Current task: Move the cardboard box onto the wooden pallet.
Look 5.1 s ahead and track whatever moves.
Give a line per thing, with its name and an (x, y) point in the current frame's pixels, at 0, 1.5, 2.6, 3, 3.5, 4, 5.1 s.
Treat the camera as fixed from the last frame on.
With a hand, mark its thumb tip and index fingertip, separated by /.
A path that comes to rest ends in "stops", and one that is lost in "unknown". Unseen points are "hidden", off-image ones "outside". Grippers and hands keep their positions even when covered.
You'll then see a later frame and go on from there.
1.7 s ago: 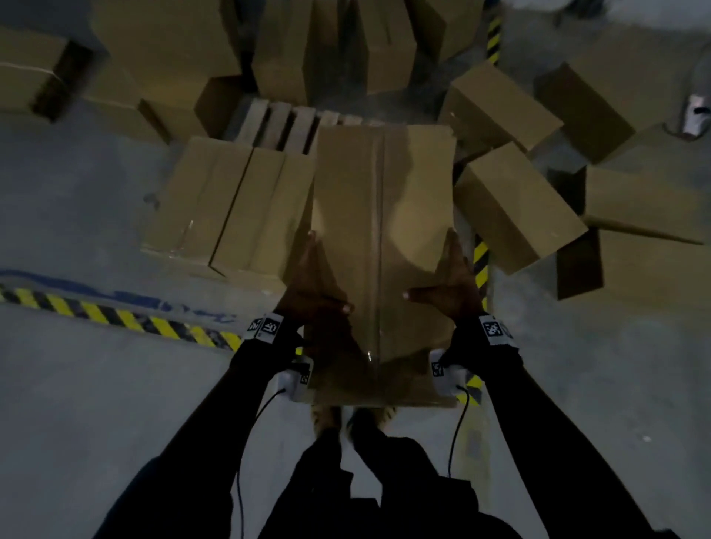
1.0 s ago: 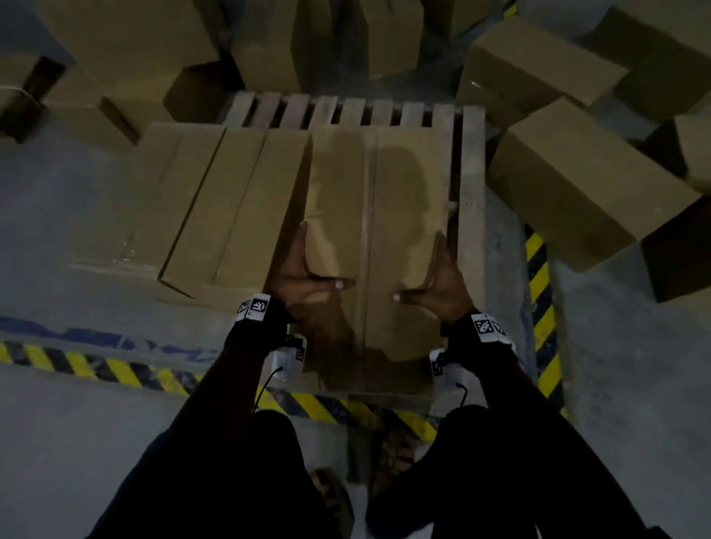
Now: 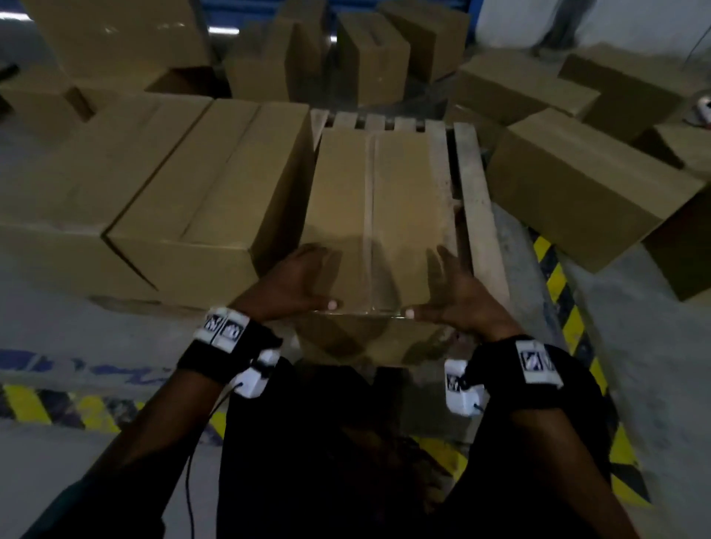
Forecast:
brown taped cardboard box: (372, 239) (341, 207) (340, 205) (331, 211) stops
left hand: (338, 306)/(330, 251) (261, 265)/(266, 237) (332, 230)/(316, 255) outside unknown
right hand: (406, 312)/(441, 245) (366, 270)/(387, 234) (399, 230)/(402, 211) outside unknown

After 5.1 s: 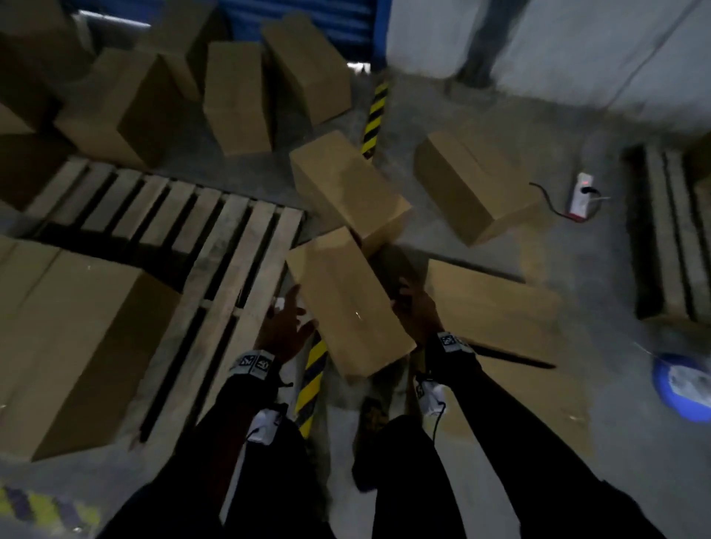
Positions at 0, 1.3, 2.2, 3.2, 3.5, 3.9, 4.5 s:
brown taped cardboard box: (350, 302) (331, 322) (293, 310) (71, 454) (63, 442) (58, 393) (97, 404)
left hand: (320, 320)/(296, 282) (318, 365)/(288, 318) (204, 454)/(138, 326) outside outside outside outside
right hand: (393, 305)/(401, 287) (350, 340)/(364, 297) (332, 409)/(366, 272) outside/(44, 492) outside/(42, 463) outside/(21, 403) outside/(74, 427)

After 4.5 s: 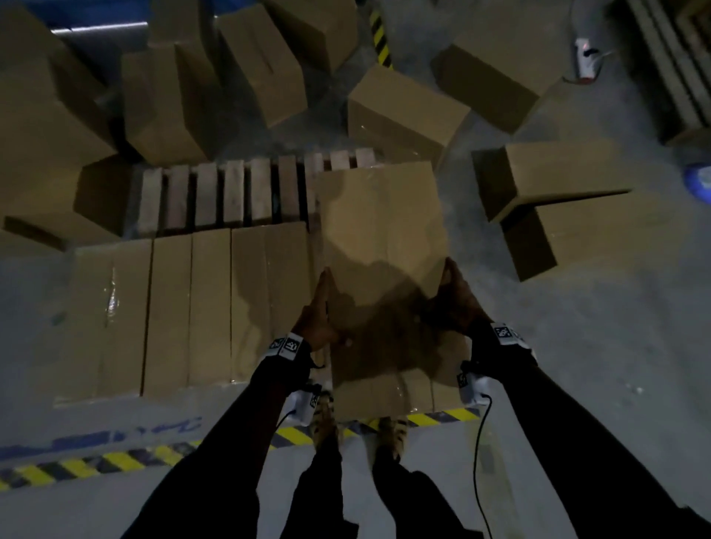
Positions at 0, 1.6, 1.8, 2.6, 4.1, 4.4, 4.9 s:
brown taped cardboard box: (389, 287) hidden (351, 288) (354, 281) (339, 267) stops

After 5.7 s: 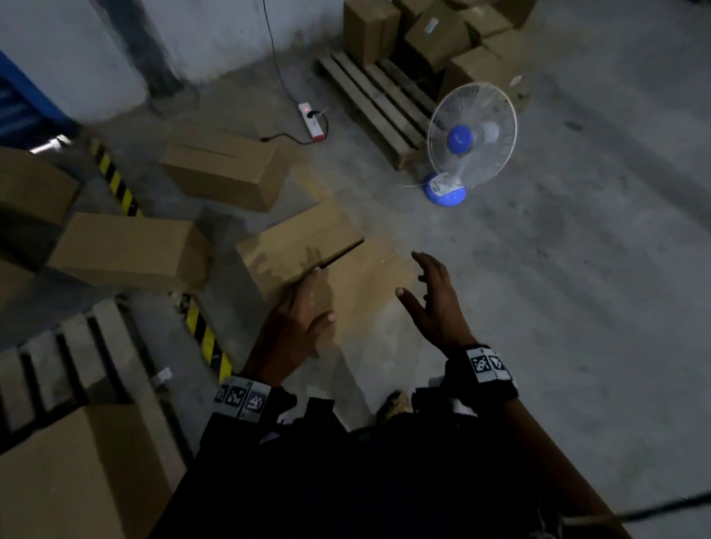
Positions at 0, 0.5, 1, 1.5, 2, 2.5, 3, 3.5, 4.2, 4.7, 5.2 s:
brown taped cardboard box: (358, 287) (358, 287) (358, 287) (358, 287) (358, 287) (348, 303) (347, 301) (366, 281) (411, 276) (418, 409) outside
left hand: (333, 310)/(316, 269) (317, 247)/(315, 219) (306, 234)/(314, 214) (327, 270)/(333, 254) (327, 277)/(332, 261) (319, 287)/(340, 257) (320, 286)/(342, 253) (332, 263)/(351, 227) (343, 227)/(392, 170) (388, 330)/(476, 308) (344, 457)/outside
right hand: (400, 290)/(414, 256) (386, 240)/(406, 222) (368, 262)/(391, 258) (359, 292)/(380, 293) (347, 304)/(369, 307) (342, 307)/(378, 301) (343, 302)/(381, 296) (362, 282)/(403, 274) (379, 262)/(460, 265) (394, 397)/(453, 496) (274, 523)/outside

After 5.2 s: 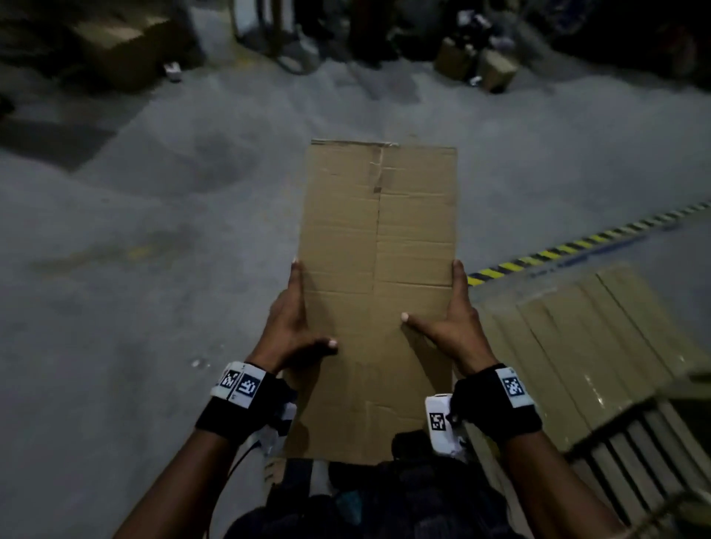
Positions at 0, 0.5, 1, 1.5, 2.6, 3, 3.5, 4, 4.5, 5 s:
brown taped cardboard box: (375, 300) (494, 310) (599, 325) outside outside outside outside outside outside outside
left hand: (344, 341)/(293, 257) (446, 325)/(441, 242) (546, 327)/(558, 265) (653, 426)/(704, 383) outside outside outside outside outside outside
right hand: (405, 316)/(461, 260) (507, 335)/(580, 325) (600, 359)/(677, 384) (703, 498)/outside outside outside outside outside outside outside

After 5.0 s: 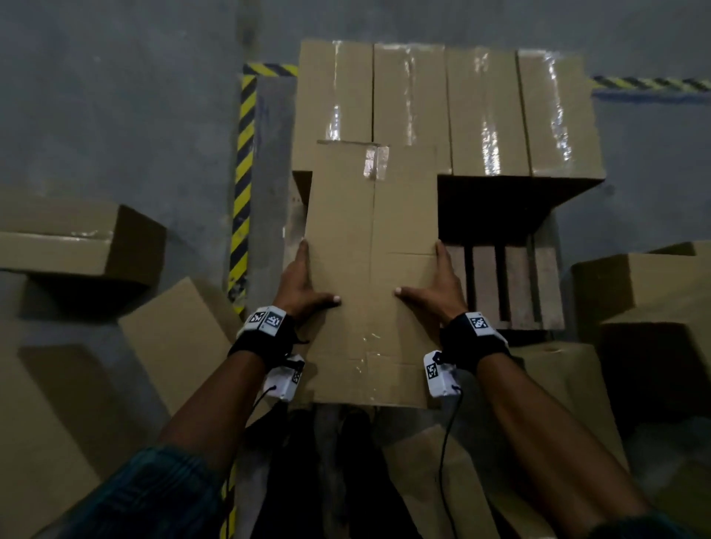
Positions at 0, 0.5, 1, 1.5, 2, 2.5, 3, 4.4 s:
brown taped cardboard box: (372, 272) (339, 279) (332, 265) (331, 257) stops
left hand: (341, 299)/(300, 243) (313, 299)/(285, 258) (309, 288)/(285, 252) (310, 288)/(286, 254) (313, 309)/(287, 271) (308, 301)/(285, 264) (312, 330)/(289, 285) (298, 342)/(297, 304)
right hand: (395, 292)/(440, 245) (364, 295)/(388, 260) (355, 280)/(375, 246) (352, 271)/(374, 242) (354, 294)/(372, 279) (351, 289)/(371, 273) (347, 321)/(375, 297) (362, 341)/(370, 309)

